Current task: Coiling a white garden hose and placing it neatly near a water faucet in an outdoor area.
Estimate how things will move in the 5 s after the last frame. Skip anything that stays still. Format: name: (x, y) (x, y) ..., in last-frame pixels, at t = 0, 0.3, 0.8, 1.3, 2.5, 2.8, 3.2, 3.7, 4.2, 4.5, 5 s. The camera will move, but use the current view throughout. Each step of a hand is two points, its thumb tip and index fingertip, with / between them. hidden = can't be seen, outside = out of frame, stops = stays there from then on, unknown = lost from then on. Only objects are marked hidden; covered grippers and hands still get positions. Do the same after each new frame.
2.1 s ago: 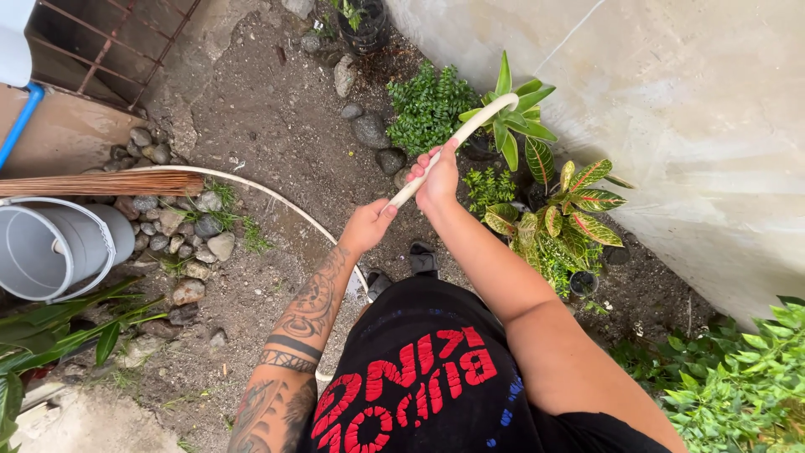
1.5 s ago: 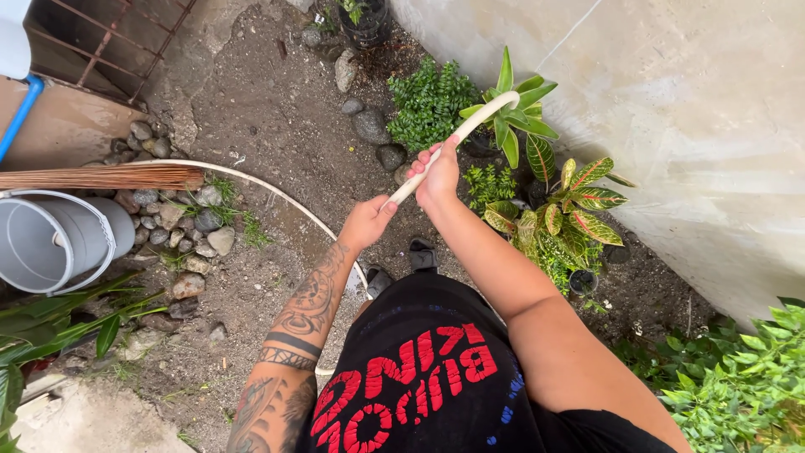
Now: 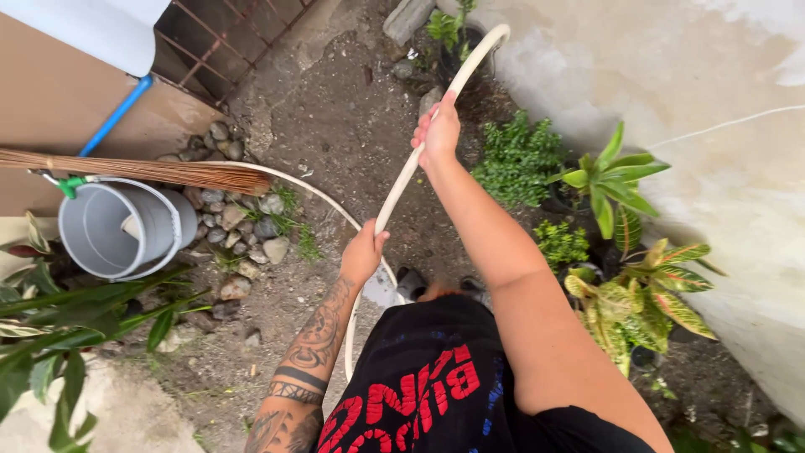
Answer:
white garden hose: (405, 176) (405, 172) (410, 181) (409, 183) (408, 190) (408, 189) (407, 187) (413, 192) (415, 191) (418, 191) (399, 201)
right hand: (456, 88)/(434, 108) (458, 88)/(436, 108) (464, 101)/(442, 120) (459, 106)/(438, 125) stops

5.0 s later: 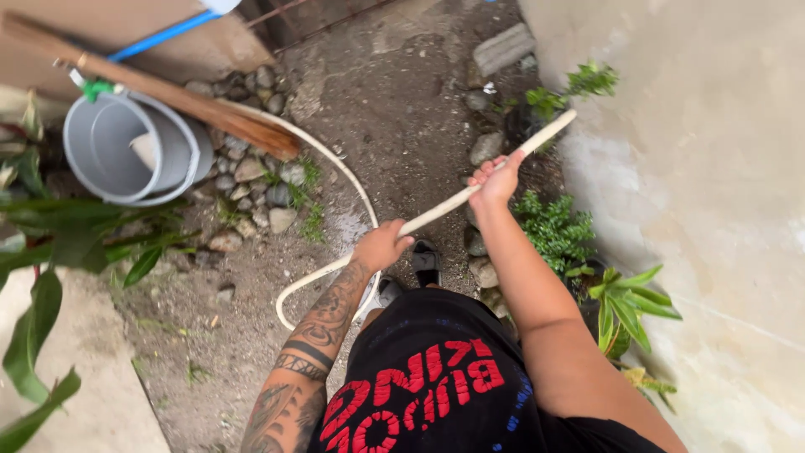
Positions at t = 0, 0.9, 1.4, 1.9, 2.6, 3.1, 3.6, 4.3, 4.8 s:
white garden hose: (434, 213) (161, 158) (116, 155) (135, 170) (135, 167) (123, 166) (129, 161) (123, 146) (100, 107)
brown stick broom: (157, 91) (157, 91) (157, 91) (157, 91) (55, 20) (35, 6) outside outside outside
left hand: (410, 237)/(401, 229) (161, 154)/(166, 158) (111, 140)/(119, 157) (132, 154)/(137, 169) (131, 150)/(136, 164) (121, 146)/(125, 159) (128, 136)/(136, 150) (122, 127)/(128, 142) (102, 99)/(106, 110)
right hand: (525, 153)/(500, 164) (113, 78)/(126, 109) (83, 72)/(115, 104) (124, 22)/(114, 15) (95, 5)/outside (95, 17)/outside outside outside (139, 40)/outside

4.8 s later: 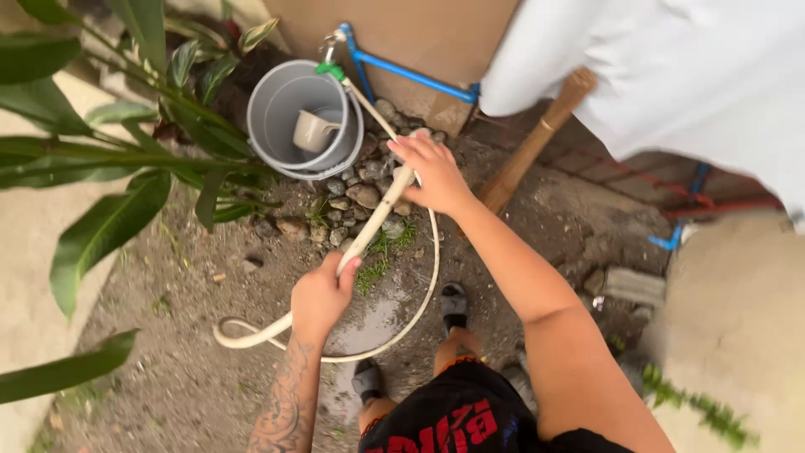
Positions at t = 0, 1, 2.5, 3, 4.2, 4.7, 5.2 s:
white garden hose: (346, 262) (433, 63) (542, 95) (562, 150) (514, 197) (474, 218) (461, 372)
left hand: (355, 260)/(346, 262) (348, 142)/(341, 136) (593, 70)/(537, 59) (443, 179)/(415, 181) (443, 326)/(429, 346) (410, 293)/(416, 308) (377, 302)/(377, 319)
right hand: (400, 198)/(391, 148) (649, 88)/(640, 93) (473, 166)/(537, 113) (603, 101)/(593, 112) (670, 80)/(653, 100) unknown

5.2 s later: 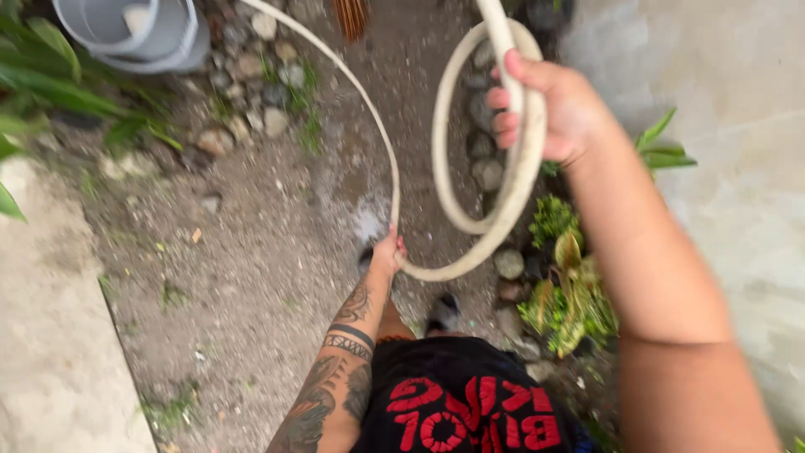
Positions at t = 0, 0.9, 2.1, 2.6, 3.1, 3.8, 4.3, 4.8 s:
white garden hose: (497, 201) (369, 239) (162, 344) (189, 258) (334, 100) (387, 111) (345, 87) (320, 50)
left hand: (394, 216)/(402, 231) (296, 299)/(306, 283) (240, 366)/(224, 369) (201, 338)/(180, 336) (317, 202)/(304, 181) (373, 161)/(382, 147) (317, 112)/(309, 97) (292, 108)/(283, 76)
right hand: (513, 59)/(501, 78) (384, 156)/(361, 169) (141, 293)/(113, 285) (197, 181)/(184, 166) (321, 18)/(321, 2) (367, 51)/(367, 50) (401, 83)/(391, 73) outside/(395, 11)

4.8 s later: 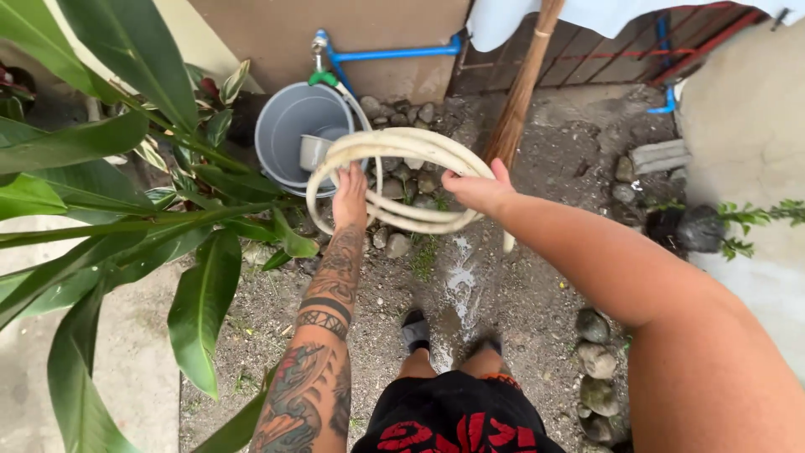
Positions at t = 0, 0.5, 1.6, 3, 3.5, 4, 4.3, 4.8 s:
white garden hose: (400, 170) (429, 173) (357, 190) (420, 142) (377, 164) (422, 148) (419, 181) (401, 203)
gray plastic bucket: (306, 138) (306, 138) (306, 138) (254, 110) (236, 132) stops
left hand: (358, 204)/(360, 173) (339, 220)/(314, 215) (345, 136)/(327, 146) (332, 165)/(326, 165) (325, 150)/(326, 157) (354, 145)/(345, 156) (341, 124)/(337, 132) (330, 133)/(336, 138)
right hand: (493, 160)/(481, 164) (538, 166)/(531, 171) (339, 268)/(336, 246) (411, 179)/(412, 172) (426, 202)/(419, 194) (453, 196)/(450, 181) (454, 226)/(450, 214) (422, 249)/(421, 241)

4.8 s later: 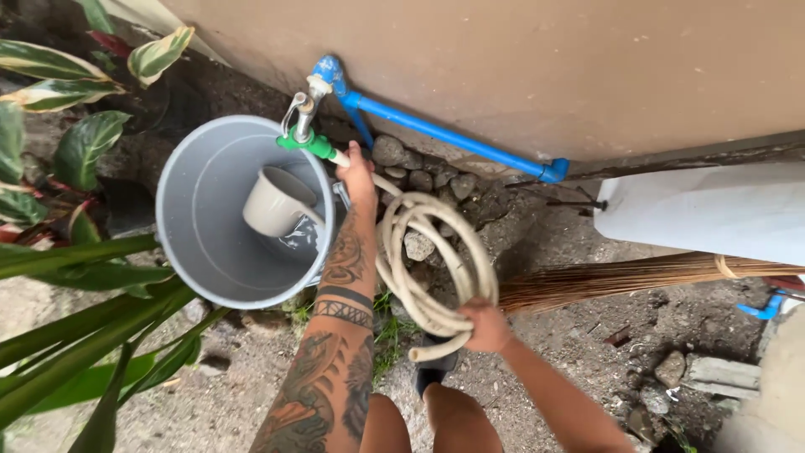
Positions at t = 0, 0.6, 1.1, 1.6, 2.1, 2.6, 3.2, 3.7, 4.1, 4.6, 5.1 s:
white garden hose: (434, 267) (445, 294) (479, 276) (498, 258) (505, 275) (521, 269) (499, 269) (481, 269) (497, 294) (414, 293) (289, 245)
gray plastic bucket: (247, 211) (247, 211) (247, 211) (306, 182) (360, 185) (364, 197) (317, 292) stops
left hand: (352, 141)/(357, 146) (380, 197)/(385, 200) (398, 236)/(404, 229) (329, 241)/(335, 241) (348, 243)/(332, 230) (343, 235)/(338, 230) (291, 163)/(267, 152) (268, 124)/(288, 144) (317, 215)/(321, 218) (396, 311)/(394, 296) (331, 306)/(277, 290)
right hand: (451, 333)/(451, 321) (463, 362)/(462, 341) (484, 349)/(487, 326) (491, 328)/(494, 310) (503, 333)/(505, 321) (523, 330)/(522, 317) (508, 325)/(505, 314) (503, 333)/(504, 313) (538, 346)/(533, 323) (439, 330)/(431, 313) (276, 268)/(282, 259)

